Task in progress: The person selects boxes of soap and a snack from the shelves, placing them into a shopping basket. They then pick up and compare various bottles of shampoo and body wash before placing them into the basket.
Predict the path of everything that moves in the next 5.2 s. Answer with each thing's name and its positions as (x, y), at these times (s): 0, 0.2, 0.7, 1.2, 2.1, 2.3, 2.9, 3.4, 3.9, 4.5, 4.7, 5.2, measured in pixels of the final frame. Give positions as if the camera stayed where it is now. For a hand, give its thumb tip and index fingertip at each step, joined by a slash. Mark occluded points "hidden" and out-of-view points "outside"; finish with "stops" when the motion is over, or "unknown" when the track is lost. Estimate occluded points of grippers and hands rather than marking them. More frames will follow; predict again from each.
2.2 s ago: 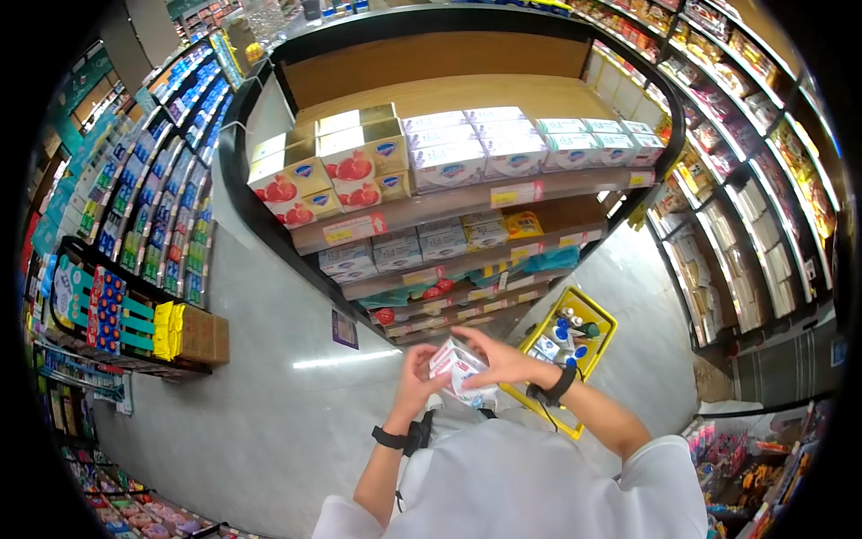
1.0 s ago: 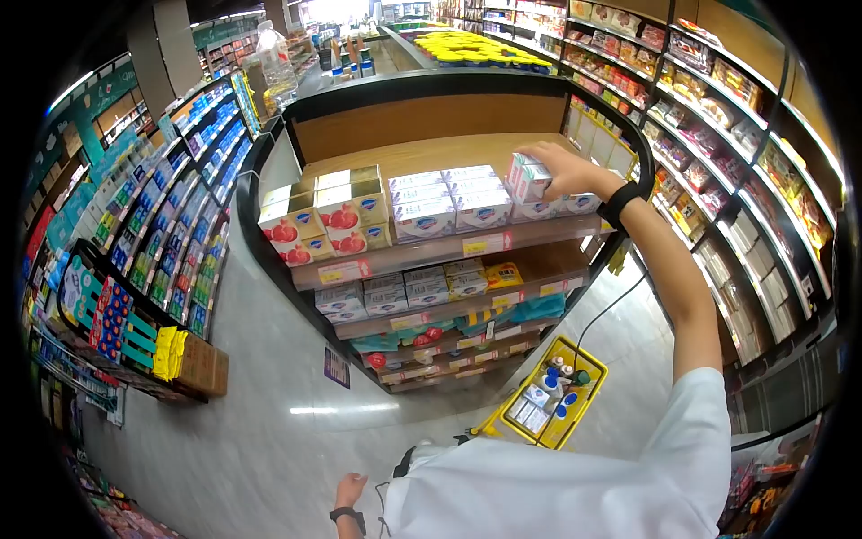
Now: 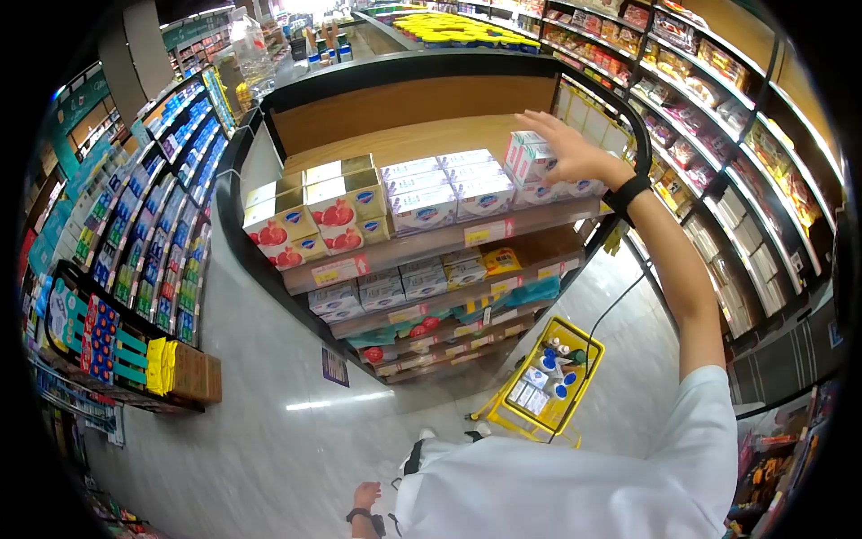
white and purple soap multipack: (536, 402) (536, 402) (536, 402) (536, 402) (544, 394) (551, 397) (571, 395) (544, 400) (517, 256) (428, 170) (420, 174) (420, 175)
left hand: (378, 480)/(378, 483) (380, 478)/(380, 480) (384, 453)/(380, 458) (426, 441)/(420, 437) (439, 462)/(434, 466) (434, 471)/(427, 465) (424, 462)/(416, 453) (410, 494)/(409, 494) (399, 471)/(397, 471) (421, 519)/(422, 523) (415, 516)/(416, 518) (417, 510)/(416, 513)
right hand: (549, 176)/(522, 119) (585, 169)/(587, 142) (548, 474)/(548, 466) (538, 404)/(546, 407) (539, 397)/(556, 398) (548, 399)/(562, 395) (599, 399)/(570, 384) (565, 392)/(539, 382) (533, 289)/(514, 204) (440, 196)/(405, 142) (438, 192)/(398, 141) (439, 192)/(399, 148)

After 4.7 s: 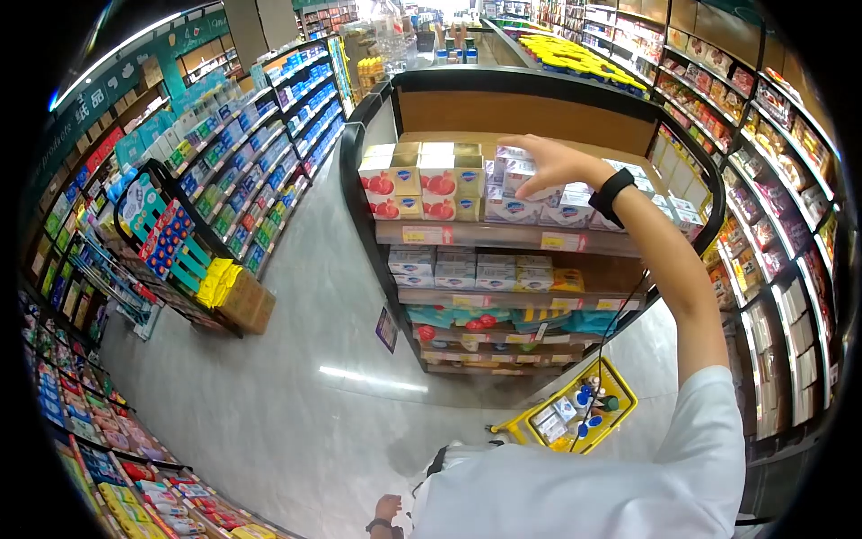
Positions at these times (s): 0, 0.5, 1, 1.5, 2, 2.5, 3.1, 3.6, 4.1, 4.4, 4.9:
left hand: (401, 493)/(401, 496) (405, 488)/(403, 490) (407, 489)/(406, 492) (411, 492)/(410, 495) (412, 490)/(412, 493) (408, 489)/(408, 490) (385, 474)/(384, 478) (432, 431)/(429, 431) (515, 422)/(514, 417) (569, 414)/(566, 410) (528, 424)/(523, 424)
right hand: (530, 188)/(507, 138) (531, 188)/(506, 144) (512, 189)/(502, 143) (513, 183)/(501, 143) (509, 184)/(496, 143) (504, 188)/(492, 137) unknown

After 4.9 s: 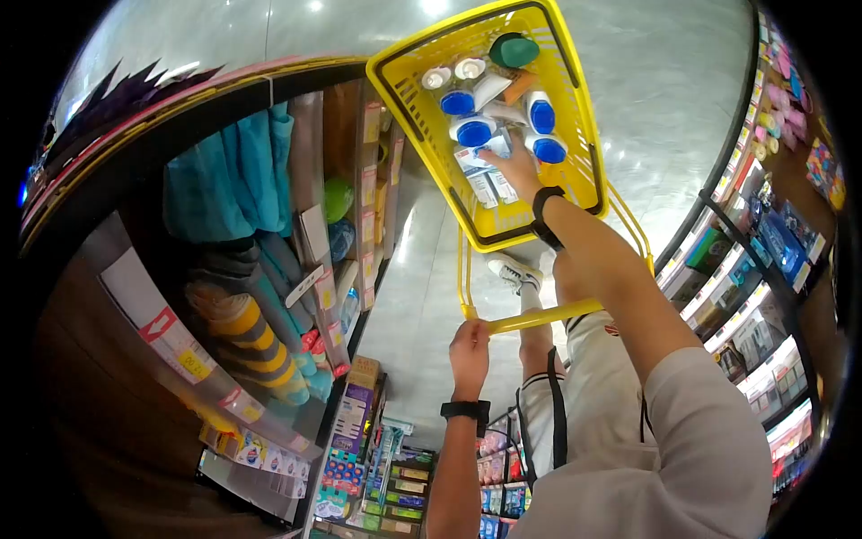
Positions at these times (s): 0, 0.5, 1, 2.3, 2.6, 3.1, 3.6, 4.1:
white and blue soap multipack: (482, 152) (478, 158) (494, 182) (416, 522) (418, 502) (407, 497) (335, 499) (261, 459)
left hand: (485, 323)/(483, 320) (515, 273)/(510, 267) (487, 354)/(477, 339) outside/(394, 531) (397, 526)/(399, 508) (398, 527)/(388, 505) (369, 536)/(335, 532) (434, 450)/(427, 442)
right hand: (481, 149)/(506, 127) (477, 165)/(512, 133) (495, 193)/(522, 162) outside (410, 530)/(399, 519) (402, 532)/(387, 516) (353, 537)/(315, 528) (287, 506)/(258, 489)

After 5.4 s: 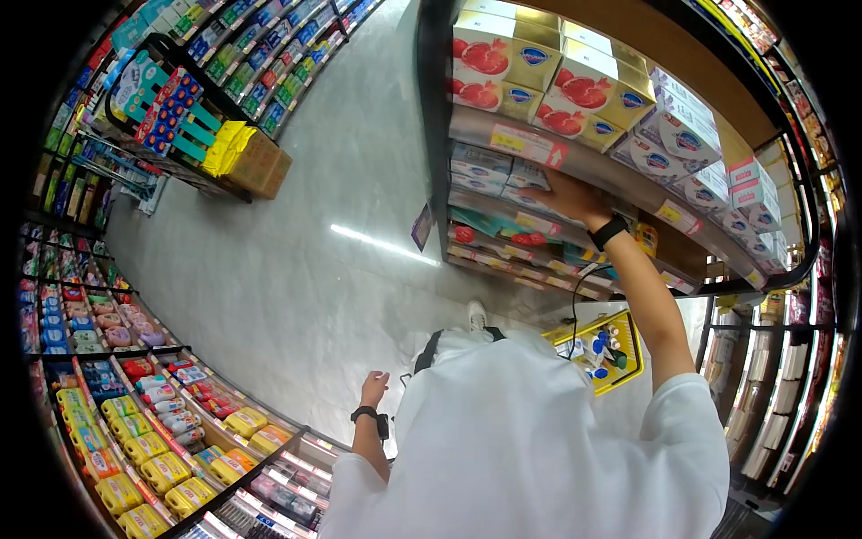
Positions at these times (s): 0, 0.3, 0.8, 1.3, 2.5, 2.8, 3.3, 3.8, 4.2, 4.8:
white, green and pink soap multipack: hidden hidden hidden (564, 363) (570, 353) (568, 350) (589, 363) (594, 392) (635, 363) (788, 236)
left hand: (388, 371)/(383, 371) (390, 377)/(387, 378) (377, 382)/(375, 383) (400, 369)/(397, 369) (465, 412)/(460, 410) (476, 425)/(468, 421) (521, 390)/(517, 382) (601, 384)/(595, 361) (642, 351)/(632, 319) (510, 346)/(507, 317)
right hand: (525, 190)/(532, 152) (524, 190)/(528, 154) (541, 193)/(543, 170) (543, 402)/(549, 392) (572, 352)/(580, 354) (568, 342)/(575, 350) (599, 366)/(596, 364) (608, 391)/(609, 366) (644, 374)/(656, 342) (794, 274)/(804, 221)

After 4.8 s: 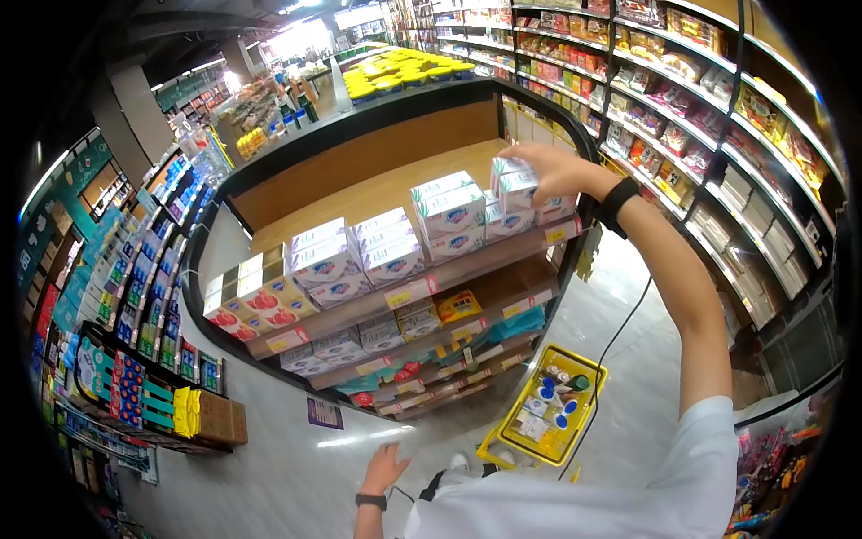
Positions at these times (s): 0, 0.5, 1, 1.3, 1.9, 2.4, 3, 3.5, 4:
left hand: (410, 457)/(397, 439) (386, 499)/(376, 498) (390, 505)/(388, 506) (395, 506)/(393, 508) (391, 504)/(390, 505) (388, 504)/(388, 507) (384, 501)/(387, 504) (424, 474)/(422, 475) (448, 487)/(442, 486)
right hand: (539, 200)/(504, 154) (526, 202)/(487, 161) (526, 201)/(489, 158) (527, 197)/(494, 158) (519, 205)/(485, 161) (515, 130)/(500, 136) (574, 182)/(565, 177) (556, 531)/(560, 534) (576, 527)/(576, 526)

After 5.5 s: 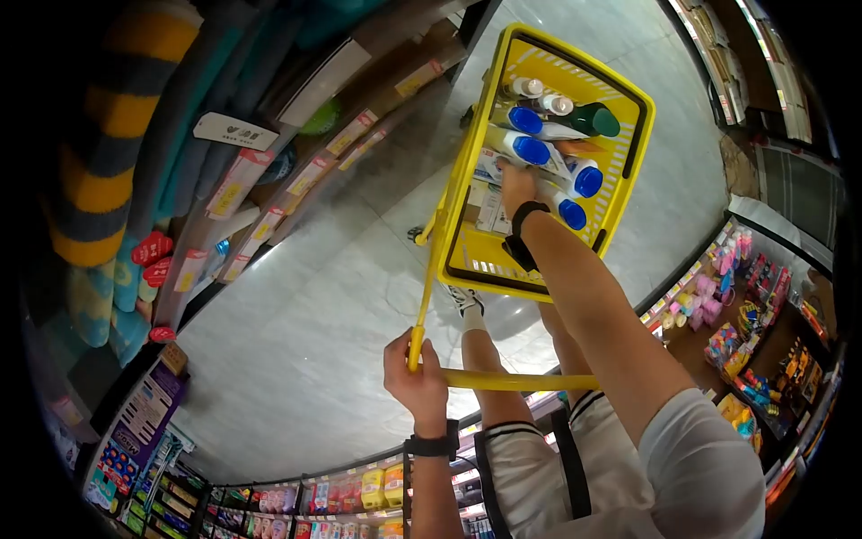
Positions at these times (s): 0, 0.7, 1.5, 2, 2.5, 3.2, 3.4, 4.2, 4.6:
white and blue soap box: (494, 166) (507, 184) outside hidden outside outside outside outside outside
left hand: (424, 340)/(410, 329) (431, 344)/(411, 330) outside outside outside outside outside outside outside
right hand: (497, 153)/(519, 163) (498, 180)/(525, 170) unknown

